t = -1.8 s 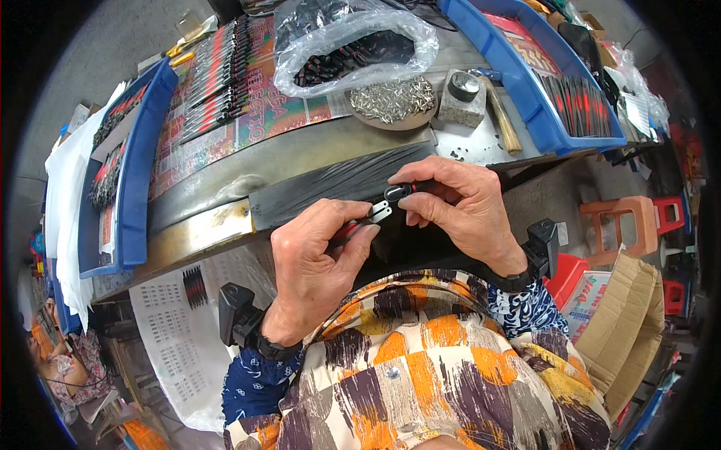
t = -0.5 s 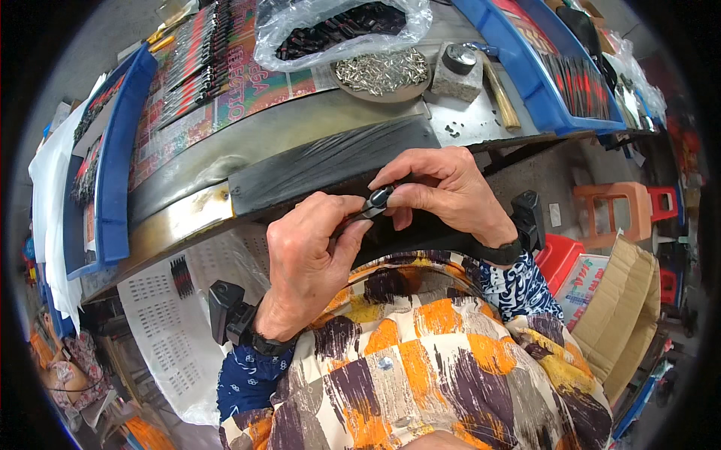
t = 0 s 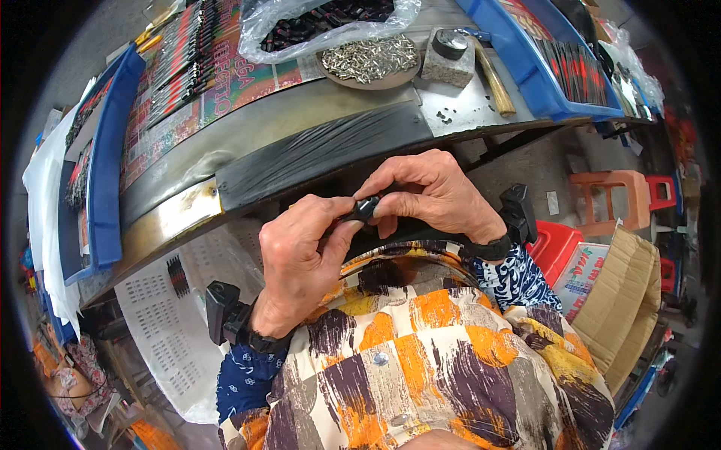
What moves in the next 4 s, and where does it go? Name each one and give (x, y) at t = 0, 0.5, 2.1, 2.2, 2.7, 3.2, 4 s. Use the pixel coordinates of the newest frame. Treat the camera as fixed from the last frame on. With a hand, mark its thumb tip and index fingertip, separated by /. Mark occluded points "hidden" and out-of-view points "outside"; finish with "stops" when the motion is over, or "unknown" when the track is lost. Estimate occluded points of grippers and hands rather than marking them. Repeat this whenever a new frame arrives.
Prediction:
red and black compass leg pair: (345, 219) (342, 225) (343, 236) (341, 232) (342, 229) (340, 225) (317, 201)
black plastic compass cap: (366, 207) (367, 210) (365, 220) (365, 216) (365, 212) (368, 207) (342, 180)
left hand: (353, 223)/(349, 206) (354, 227)/(350, 210) (356, 233)/(353, 218) (356, 230)/(352, 215) (356, 225)/(351, 210) (357, 220)/(351, 203) (333, 197)/(326, 179)
right hand: (375, 206)/(362, 197) (376, 213)/(366, 200) (374, 225)/(366, 213) (374, 223)/(364, 207) (373, 217)/(363, 200) (386, 196)/(380, 176) (412, 93)/(418, 67)

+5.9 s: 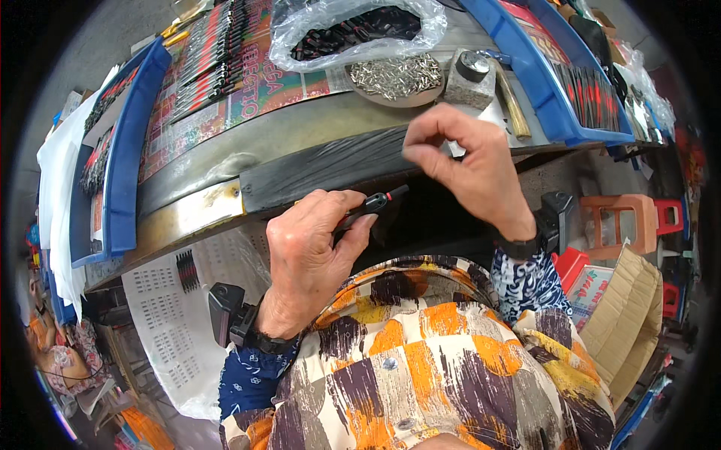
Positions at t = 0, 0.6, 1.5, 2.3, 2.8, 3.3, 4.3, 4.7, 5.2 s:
left hand: (364, 220)/(357, 201) (371, 225)/(367, 208) (367, 226)/(365, 207) (358, 216)/(361, 197) (359, 216)/(363, 197) (359, 214)/(362, 195) (358, 214)/(362, 190) stops
right hand: (410, 152)/(410, 138) (389, 200)/(391, 189) (386, 206)/(391, 194) (373, 196)/(366, 204) (373, 194)/(368, 204) (371, 191)/(369, 200) (372, 192)/(371, 196) (378, 188)/(375, 200) (376, 180)/(375, 190)

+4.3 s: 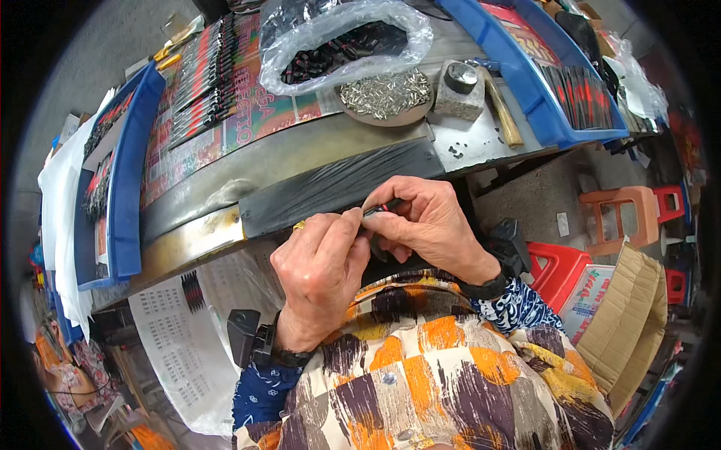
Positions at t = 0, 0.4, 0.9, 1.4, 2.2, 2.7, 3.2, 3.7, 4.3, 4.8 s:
red and black compass leg pair: hidden hidden hidden (362, 219) (334, 224) (332, 227) (327, 231) (337, 229) (342, 235) (348, 229)
black plastic compass cap: (373, 211) (370, 223) (370, 217) (374, 210) (352, 208) (351, 209) (350, 210) (360, 210) stops
left hand: (355, 235)/(357, 212) (361, 234)/(360, 214) (362, 227)/(362, 210) (362, 226)/(359, 210) (344, 226)/(337, 209) (344, 226)/(335, 211) (340, 222)/(333, 208) (353, 228)/(342, 214) (356, 231)/(348, 216) (354, 231)/(348, 218)
right hand: (367, 214)/(367, 217) (373, 209)/(371, 220) (371, 201)/(371, 210) (388, 193)/(384, 187) (407, 129)/(416, 105) (400, 126)/(412, 111) (404, 120)/(407, 112) (382, 197)/(387, 188) (375, 211)/(380, 202) (374, 212)/(380, 204)

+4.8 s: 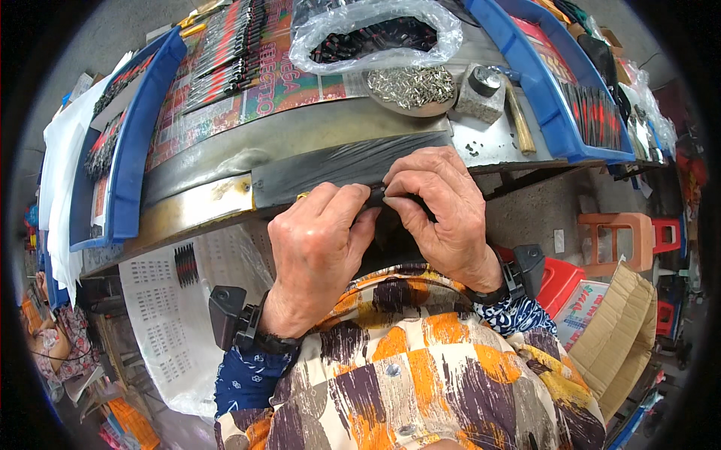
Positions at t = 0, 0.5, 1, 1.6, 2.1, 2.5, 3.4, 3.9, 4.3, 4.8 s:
red and black compass leg pair: (362, 210) hidden hidden hidden (357, 216) (357, 219) (281, 154) (242, 122) (213, 82) (211, 89)
black plastic compass cap: (375, 196) (376, 192) (379, 197) (379, 199) (382, 198) (385, 201) (380, 196) (264, 102) (232, 88) (236, 89)
left hand: (367, 213)/(364, 198) (368, 208)/(365, 193) (371, 215)/(369, 196) (371, 214)/(370, 196) (370, 215)/(368, 197) (371, 217)/(368, 199) (373, 213)/(374, 197) (257, 121)/(249, 106) (215, 83)/(218, 67) (226, 73)/(230, 60)
right hand: (391, 195)/(399, 187) (386, 195)/(396, 181) (384, 187)/(377, 191) (383, 185)/(377, 189) (393, 183)/(382, 194) (393, 182)/(382, 197) (384, 181)/(382, 192) (426, 140)/(419, 137) (424, 147)/(417, 143) (423, 151)/(419, 145)

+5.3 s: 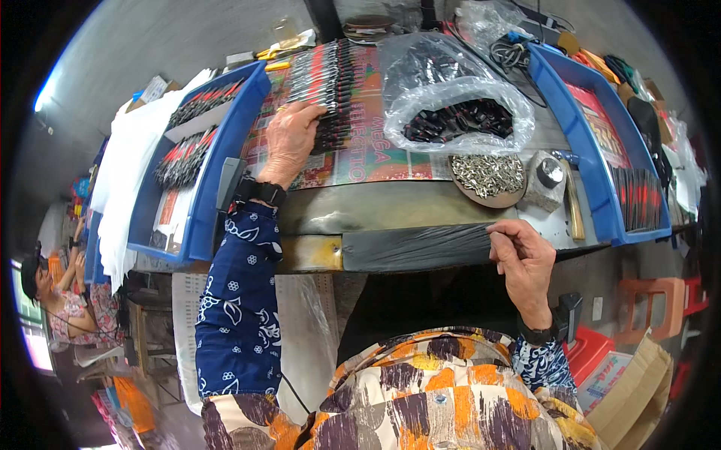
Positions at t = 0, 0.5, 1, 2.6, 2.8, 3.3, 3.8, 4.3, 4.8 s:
red and black compass leg with lead holder: hidden hidden hidden hidden hidden (190, 120) (287, 171) (430, 262) (447, 293)
red and black pointed compass leg: hidden hidden hidden hidden hidden hidden (642, 181) (534, 255) (479, 283)
left hand: (316, 118)/(322, 108) (240, 127)/(241, 120) (202, 137)/(202, 133) (190, 149)/(186, 147) (185, 143)/(182, 143) (199, 118)/(201, 119) (297, 171)/(296, 159) (434, 264)/(433, 245) (452, 282)/(452, 266)
right hand: (494, 235)/(491, 227) (499, 232)/(496, 228) (500, 235)/(498, 230) (626, 183)/(626, 181) (637, 182)/(639, 177) (633, 191)/(634, 190) (641, 187)/(645, 182) (526, 255)/(525, 253) (472, 291)/(464, 256)

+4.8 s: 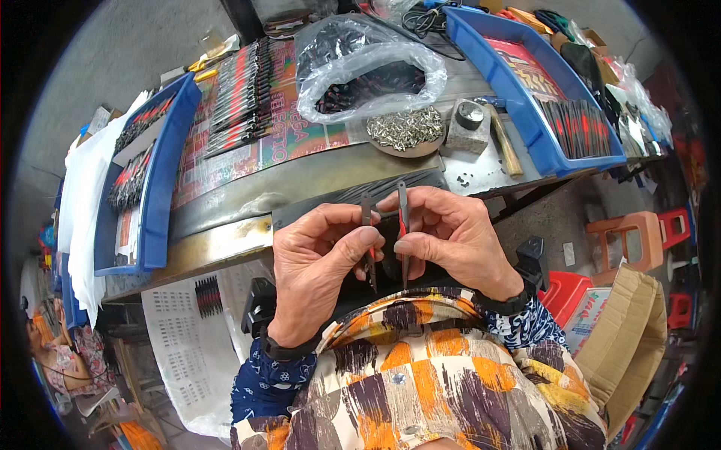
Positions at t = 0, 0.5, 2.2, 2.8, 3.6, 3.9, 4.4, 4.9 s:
red and black compass leg with lead holder: (370, 244) (379, 244) (374, 171) (353, 97) (353, 110) (355, 120) (355, 148) (355, 160)
red and black pointed compass leg: (403, 229) (392, 242) (387, 169) (367, 97) (365, 110) (365, 119) (365, 147) (363, 159)
left hand: (370, 232)/(370, 218) (379, 233)/(379, 227) (377, 153)/(381, 144) (358, 61)/(364, 61) (354, 81)/(359, 81) (356, 93)/(359, 91) (354, 119)/(356, 115) (350, 124)/(353, 123)
right hand: (397, 239)/(382, 206) (384, 256)/(375, 203) (375, 192)/(363, 134) (349, 100)/(337, 58) (351, 122)/(339, 73) (352, 129)/(341, 81) (353, 143)/(339, 112) (349, 150)/(340, 126)

